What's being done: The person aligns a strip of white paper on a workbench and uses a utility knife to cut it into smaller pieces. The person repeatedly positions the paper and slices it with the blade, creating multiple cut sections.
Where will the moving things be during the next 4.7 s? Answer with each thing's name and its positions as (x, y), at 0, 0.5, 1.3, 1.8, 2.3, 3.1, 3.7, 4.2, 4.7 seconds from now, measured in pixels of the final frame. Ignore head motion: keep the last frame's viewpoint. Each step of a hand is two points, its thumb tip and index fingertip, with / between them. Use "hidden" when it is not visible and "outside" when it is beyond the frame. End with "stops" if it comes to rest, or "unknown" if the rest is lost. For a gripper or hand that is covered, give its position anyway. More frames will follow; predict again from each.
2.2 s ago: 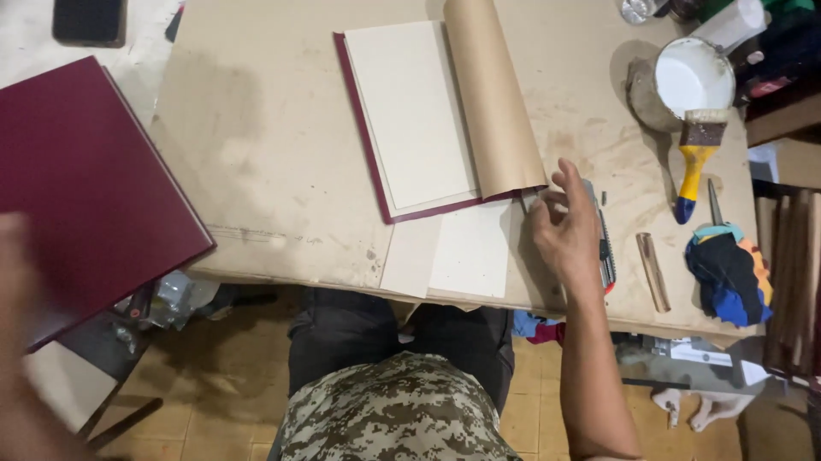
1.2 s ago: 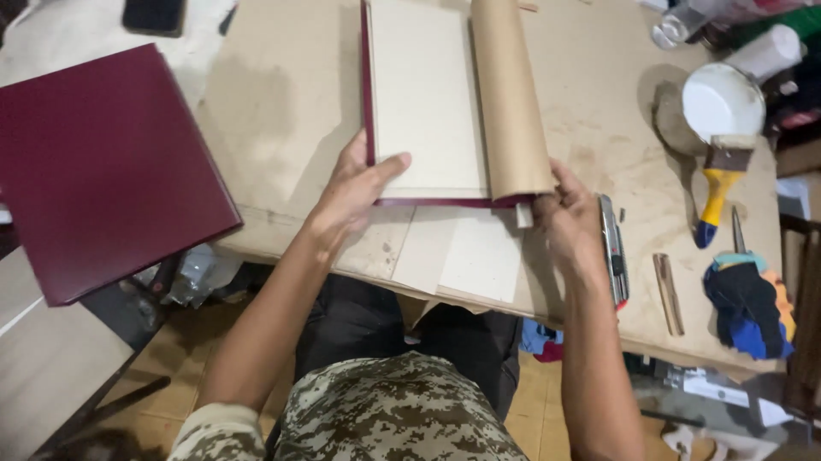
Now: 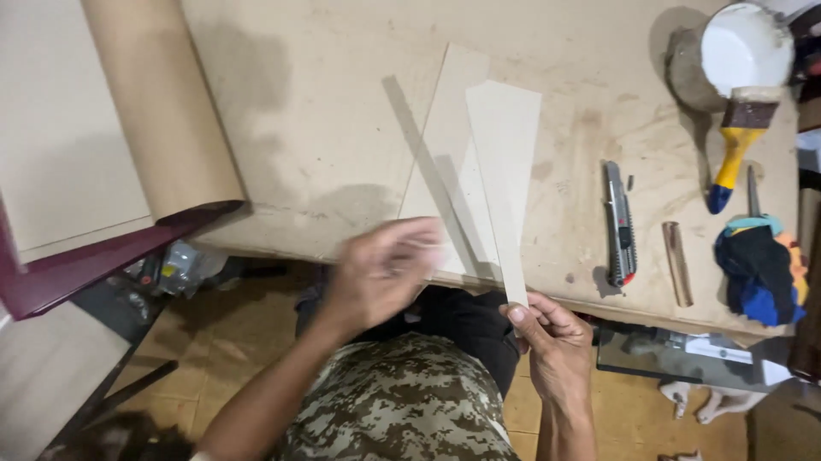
narrow cardboard strip: (496, 199) (455, 208) (454, 221) (456, 237) (460, 247) (465, 256) (515, 234) (549, 220) (513, 201)
medium-width cardboard strip: (439, 147) (439, 147) (439, 147) (439, 147) (439, 147) (439, 147) (439, 147) (408, 129) (381, 149)
left hand: (434, 260)/(436, 225) (456, 218)/(457, 224) (455, 228)/(451, 232) (437, 234)/(424, 246) (424, 230)/(423, 197) (399, 219)/(394, 181) (442, 182)/(424, 120) (416, 200)/(428, 172) (492, 252)/(497, 220)
right hand: (514, 309)/(517, 294) (559, 312)/(548, 298) (523, 304)/(525, 295) (524, 305)/(526, 298) (543, 312)/(544, 297) (545, 320)/(546, 307) (511, 342)/(510, 332) (544, 320)/(547, 302) (491, 314)/(492, 299)

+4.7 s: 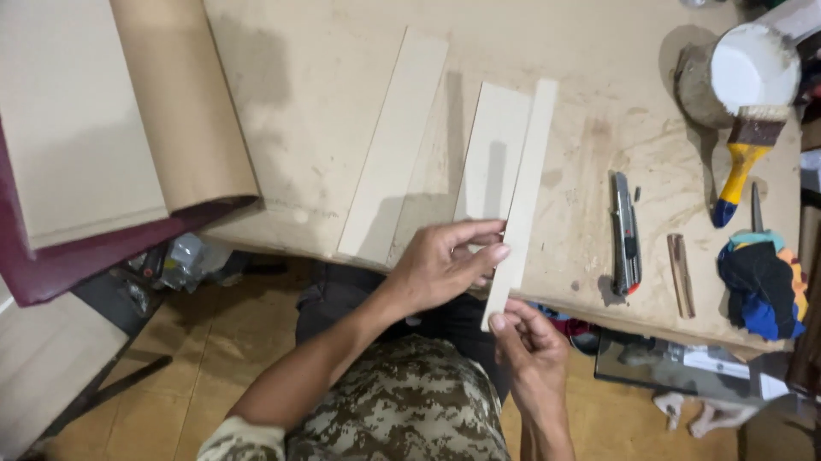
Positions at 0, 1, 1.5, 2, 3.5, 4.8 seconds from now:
narrow cardboard strip: (522, 205) (566, 301) (567, 229) (412, 235) (420, 232) (419, 230)
left hand: (503, 255)/(506, 223) (540, 298)/(554, 295) (528, 298)/(529, 284) (464, 253)/(457, 251) (477, 251)/(470, 250) (475, 248)/(472, 253)
right hand: (496, 318)/(497, 302) (526, 306)/(518, 311) (520, 300)/(510, 307) (521, 303)/(550, 273) (557, 287)/(581, 259) (555, 284)/(580, 257)

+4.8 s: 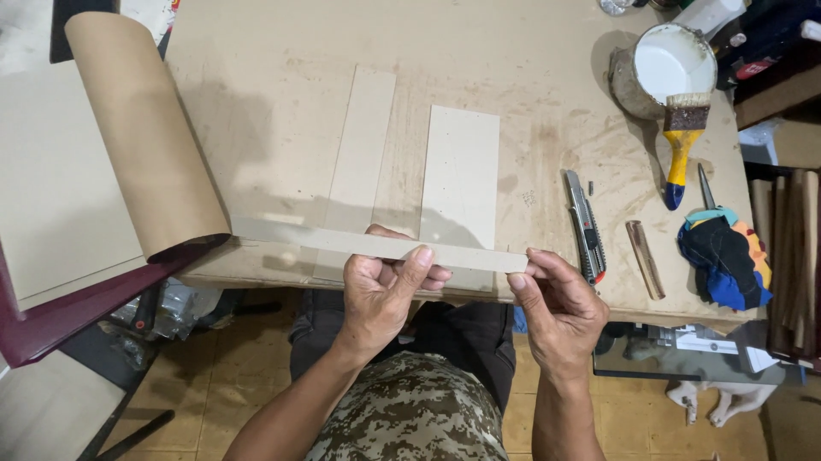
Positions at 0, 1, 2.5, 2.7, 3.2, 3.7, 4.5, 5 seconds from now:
narrow cardboard strip: (381, 246) (384, 246) (429, 216) (431, 218) (438, 221) (441, 231) (455, 246) (470, 256)
left hand: (429, 255)/(430, 261) (428, 254)/(421, 254) (454, 266)/(449, 260) (455, 265)/(450, 264) (458, 272)/(453, 270) (462, 274)/(452, 276) (467, 293)/(456, 297) (468, 306)/(459, 309)
right hand: (515, 281)/(533, 252) (517, 275)/(535, 253) (490, 325)/(482, 313) (495, 325)/(488, 312) (493, 327)/(485, 313) (489, 321)/(481, 311) (520, 288)/(510, 274) (520, 271)/(509, 255)

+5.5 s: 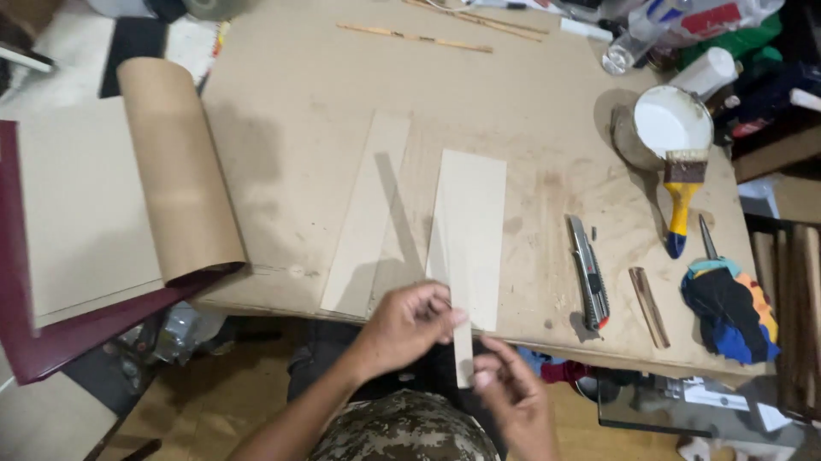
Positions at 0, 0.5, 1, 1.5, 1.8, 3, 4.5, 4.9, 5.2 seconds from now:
narrow cardboard strip: (458, 282) (482, 250) (455, 234) stops
medium-width cardboard strip: (369, 209) (369, 209) (369, 209) (380, 213) (476, 244) (604, 257) (539, 253) (539, 250) (479, 261)
left hand: (459, 316)/(454, 320) (447, 277)/(459, 258) (430, 269)/(428, 257) (376, 224)/(353, 248) (443, 279)/(431, 310) (450, 331)/(430, 298) (447, 291)/(452, 251) (430, 304)/(430, 242) (425, 298)/(416, 234)
right hand: (477, 377)/(484, 337) (481, 329)/(482, 311) (499, 338)/(499, 318) (439, 376)/(436, 352) (480, 354)/(470, 352) (585, 362)/(594, 347) (549, 360)/(557, 343) (558, 369)/(566, 353) (503, 384)/(513, 358)

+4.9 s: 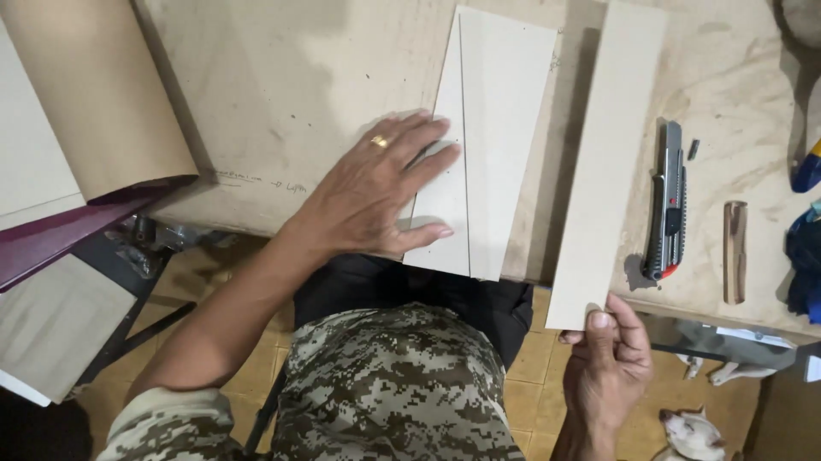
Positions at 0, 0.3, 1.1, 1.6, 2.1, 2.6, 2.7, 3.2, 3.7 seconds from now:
medium-width cardboard strip: (607, 166) (519, 173) (452, 177) (454, 178) (453, 177) (457, 165) (457, 164) (462, 162) (455, 168)
left hand: (448, 234)/(456, 151) (442, 228)/(437, 139) (442, 175)/(431, 95) (443, 178)/(437, 95) (444, 176)/(436, 97) (473, 195)/(441, 100) (479, 201)/(447, 106) (476, 204)/(471, 107) (476, 208)/(475, 110)
right hand: (594, 319)/(608, 299) (524, 324)/(541, 295) (476, 298)/(482, 277) (478, 298)/(484, 278) (477, 298)/(484, 278) (481, 307)/(487, 284) (478, 311)/(487, 288) (479, 309)/(486, 285) (480, 302)/(477, 288)

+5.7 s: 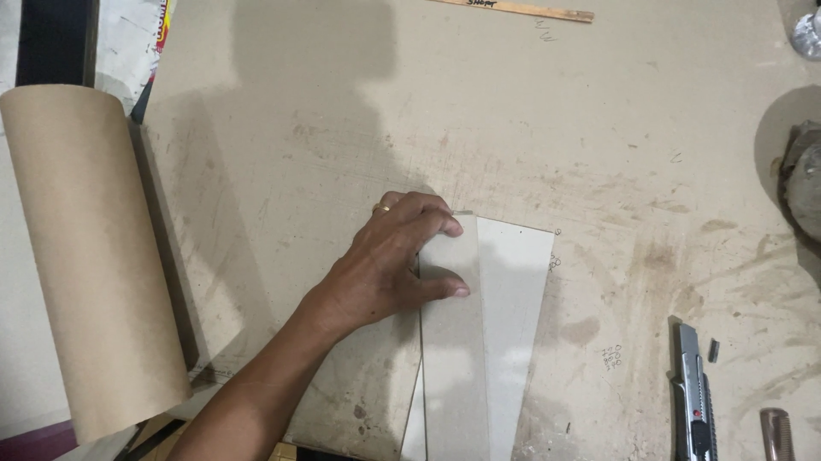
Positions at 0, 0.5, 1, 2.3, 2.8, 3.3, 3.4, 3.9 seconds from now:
medium-width cardboard strip: (453, 352) (454, 350) (456, 355) (462, 376) (463, 373) (463, 373) (464, 373) (467, 382)
left hand: (452, 294)/(457, 236) (453, 294)/(460, 237) (458, 291)/(466, 241) (470, 459)/(468, 273) stops

